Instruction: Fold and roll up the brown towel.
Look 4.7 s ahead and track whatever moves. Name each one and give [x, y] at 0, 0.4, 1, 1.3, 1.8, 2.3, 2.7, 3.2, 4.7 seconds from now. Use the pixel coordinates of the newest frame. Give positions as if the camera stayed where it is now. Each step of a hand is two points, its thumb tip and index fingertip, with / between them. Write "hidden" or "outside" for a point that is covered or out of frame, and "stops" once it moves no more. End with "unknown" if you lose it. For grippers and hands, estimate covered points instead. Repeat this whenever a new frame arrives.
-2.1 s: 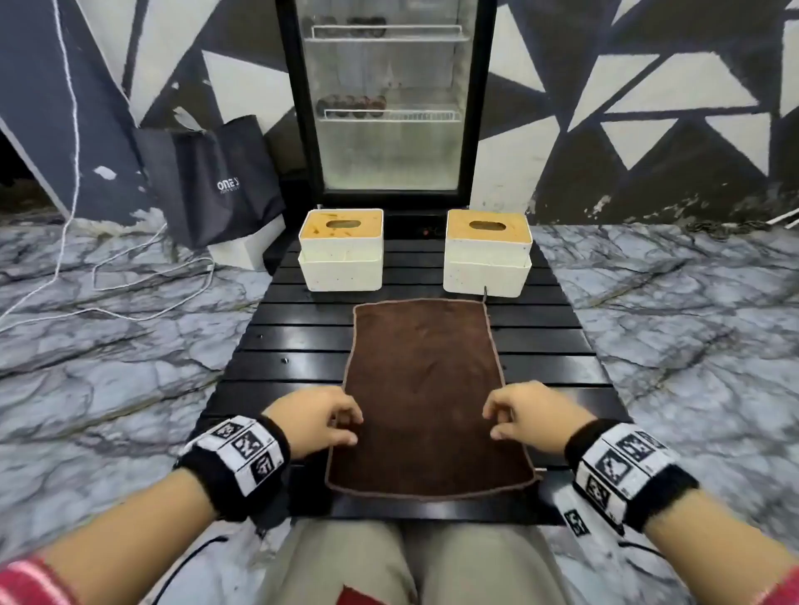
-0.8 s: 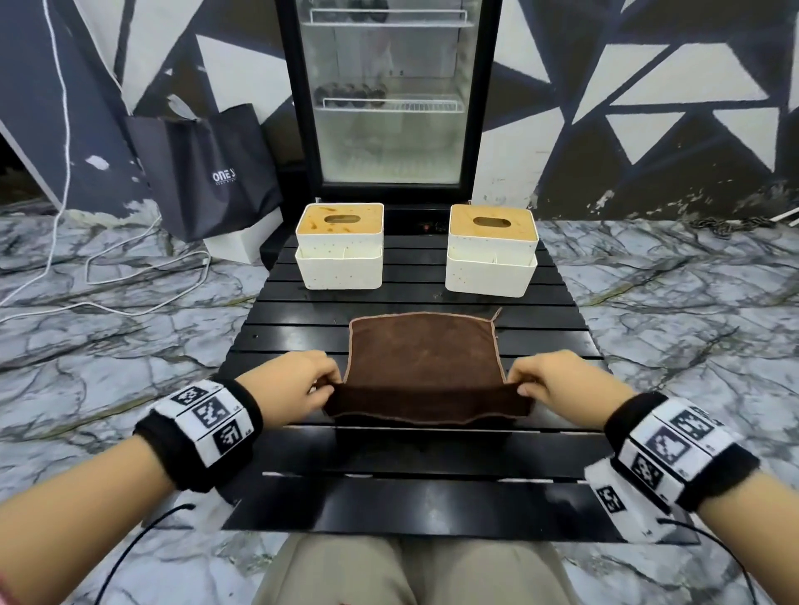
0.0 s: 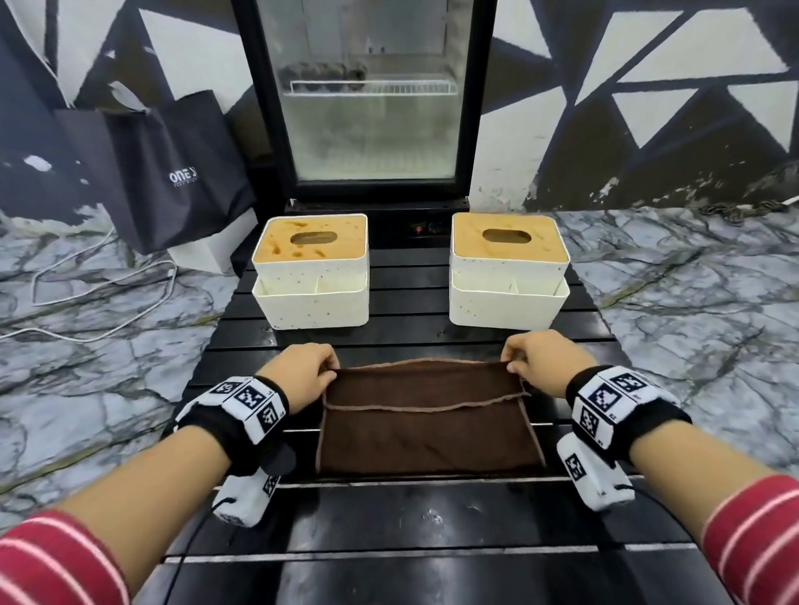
brown towel: [426, 418] [423, 419] [425, 414] [425, 413] [429, 455] [432, 460] [432, 439] [429, 441] [490, 441]
left hand: [334, 370]/[335, 365] [334, 375]/[336, 369] [345, 473]/[349, 445] [333, 460]/[344, 445] [315, 508]/[329, 500] [321, 460]/[332, 445] [330, 419]/[340, 409] [330, 425]/[338, 415] [457, 458]/[468, 435]
right hand: [509, 365]/[505, 366] [502, 373]/[500, 362] [511, 472]/[498, 438] [526, 460]/[501, 439] [556, 502]/[536, 499] [548, 454]/[532, 449] [537, 414]/[525, 415] [532, 418]/[520, 416] [530, 485]/[504, 435]

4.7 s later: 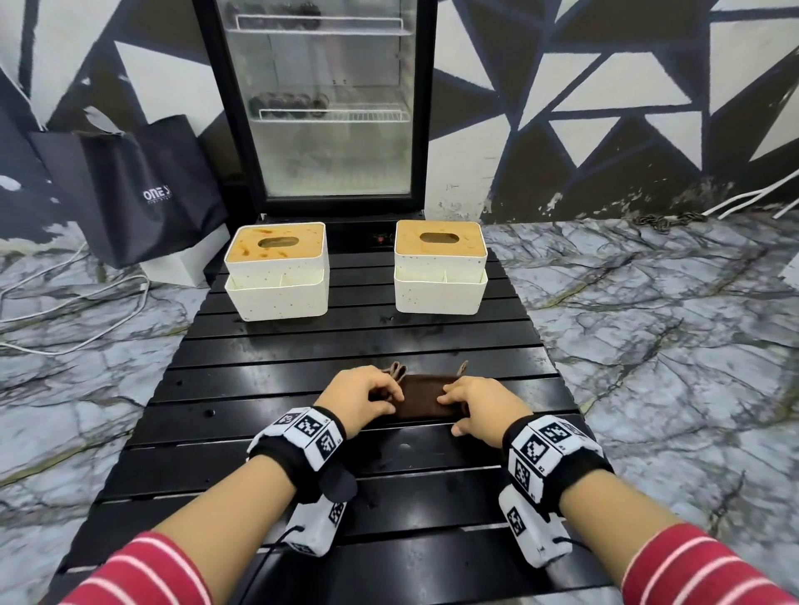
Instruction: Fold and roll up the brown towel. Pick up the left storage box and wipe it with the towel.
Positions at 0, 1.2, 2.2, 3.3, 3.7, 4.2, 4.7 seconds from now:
brown towel: [422, 395] [367, 391] [342, 409] [469, 462] [492, 482] [498, 479] [503, 475]
left hand: [394, 408]/[403, 391] [336, 396]/[342, 381] [322, 417]/[325, 390] [459, 482]/[439, 413] [467, 495]/[445, 421] [443, 476]/[438, 419] [299, 342]/[278, 289]
right hand: [452, 427]/[435, 392] [383, 386]/[366, 387] [353, 429]/[342, 392] [460, 472]/[441, 427] [475, 487]/[457, 441] [452, 461]/[449, 425] [336, 342]/[335, 299]

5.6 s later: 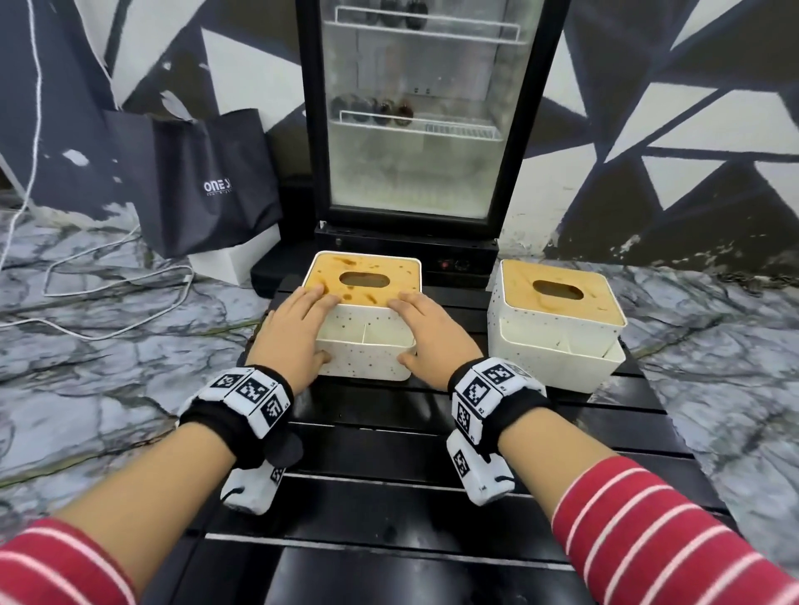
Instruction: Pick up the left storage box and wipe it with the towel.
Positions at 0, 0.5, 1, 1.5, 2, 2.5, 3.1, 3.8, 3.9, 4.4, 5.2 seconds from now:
white storage box with wooden lid: [362, 314] [399, 403] [497, 577] outside outside outside outside outside outside outside outside
left hand: [329, 353]/[332, 291] [350, 478]/[360, 392] outside/[428, 529] outside/[441, 586] outside/[595, 531] outside/[627, 518] outside/[649, 472] outside/[603, 408] outside/[594, 406] outside/[591, 416] outside/[642, 431]
right hand: [402, 353]/[390, 298] [458, 464]/[438, 388] outside/[542, 545] outside outside/[615, 602] outside outside/[678, 604] outside/[740, 565] outside/[729, 559] outside/[715, 547] outside/[741, 538]

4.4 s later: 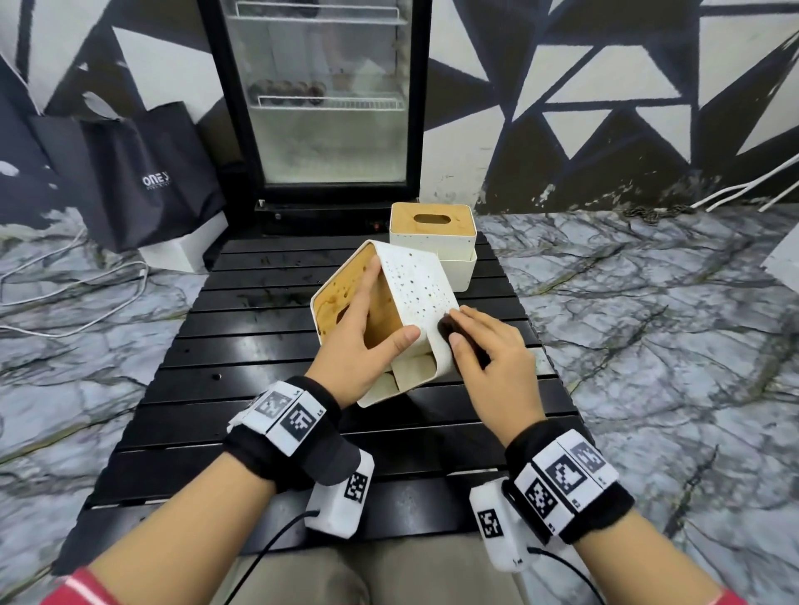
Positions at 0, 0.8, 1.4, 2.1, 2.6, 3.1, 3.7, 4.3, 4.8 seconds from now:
brown towel: [458, 337] [450, 325] [441, 312] [448, 320] [450, 302] [446, 285] [432, 285] [427, 263] [431, 260]
left hand: [419, 327]/[375, 254] [431, 336]/[399, 256] [436, 330]/[404, 249] [423, 316]/[384, 236] [422, 327]/[386, 248] [424, 329]/[392, 243] [432, 327]/[402, 239] [438, 326]/[404, 239] [432, 320]/[403, 237]
right hand: [453, 338]/[447, 311] [443, 323]/[438, 292] [437, 311]/[429, 279] [449, 329]/[445, 292] [449, 306]/[449, 272] [441, 290]/[445, 252] [442, 289]/[432, 246] [431, 274]/[427, 232] [434, 264]/[430, 228]

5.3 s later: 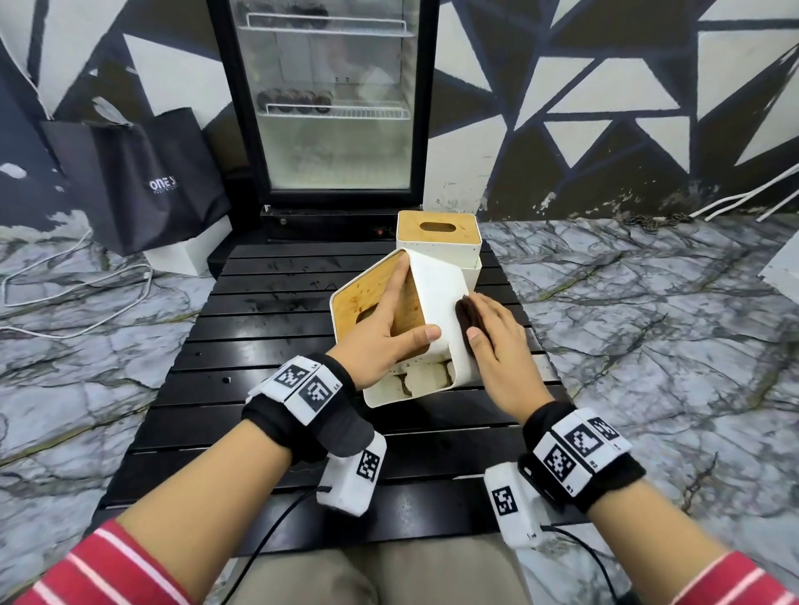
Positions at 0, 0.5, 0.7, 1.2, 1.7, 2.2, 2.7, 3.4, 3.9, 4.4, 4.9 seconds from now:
brown towel: [468, 319] [459, 343] [461, 345] [440, 335] [437, 346] [453, 330] [441, 312] [428, 295] [432, 277] [463, 299] [461, 312]
white storage box with wooden lid: [403, 327] [395, 333] [394, 334] [392, 338] [393, 339] [397, 338] [396, 341] [408, 338] [420, 344] [416, 351] [412, 358]
left hand: [440, 328]/[402, 253] [439, 327]/[390, 252] [434, 332]/[388, 253] [429, 335]/[387, 257] [430, 332]/[391, 256] [442, 333]/[399, 256] [433, 339]/[400, 262] [440, 340]/[417, 258] [439, 349]/[423, 269] [423, 354]/[416, 278] [417, 345]/[415, 283]
right hand: [471, 326]/[468, 292] [467, 355]/[459, 315] [472, 357]/[461, 317] [447, 342]/[438, 299] [444, 359]/[434, 310] [460, 338]/[451, 296] [447, 313]/[445, 276] [438, 306]/[434, 260] [442, 280]/[428, 245] [473, 294]/[455, 268] [471, 306]/[451, 278]

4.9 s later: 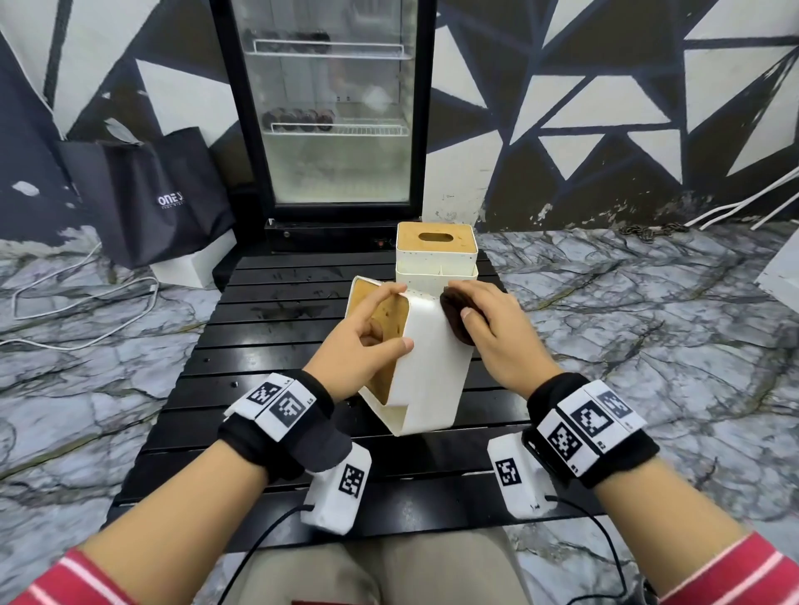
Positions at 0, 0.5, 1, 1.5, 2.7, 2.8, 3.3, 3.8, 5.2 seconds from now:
brown towel: [456, 313] [446, 340] [450, 335] [434, 346] [424, 339] [425, 331] [439, 343] [428, 339] [419, 298]
white storage box with wooden lid: [409, 354] [399, 346] [398, 329] [391, 331] [394, 327] [390, 327] [390, 328] [390, 332] [403, 325]
left hand: [414, 343]/[412, 286] [404, 325]/[383, 286] [421, 351]/[382, 271] [414, 337]/[373, 267] [418, 339]/[379, 268] [418, 338]/[376, 266] [401, 344]/[372, 275] [401, 346]/[372, 276] [434, 350]/[400, 268]
right hand: [465, 307]/[445, 282] [454, 337]/[434, 315] [452, 334]/[438, 306] [436, 341]/[424, 315] [422, 334]/[407, 306] [420, 329]/[407, 301] [436, 340]/[424, 313] [426, 336]/[411, 312] [420, 295]/[406, 272]

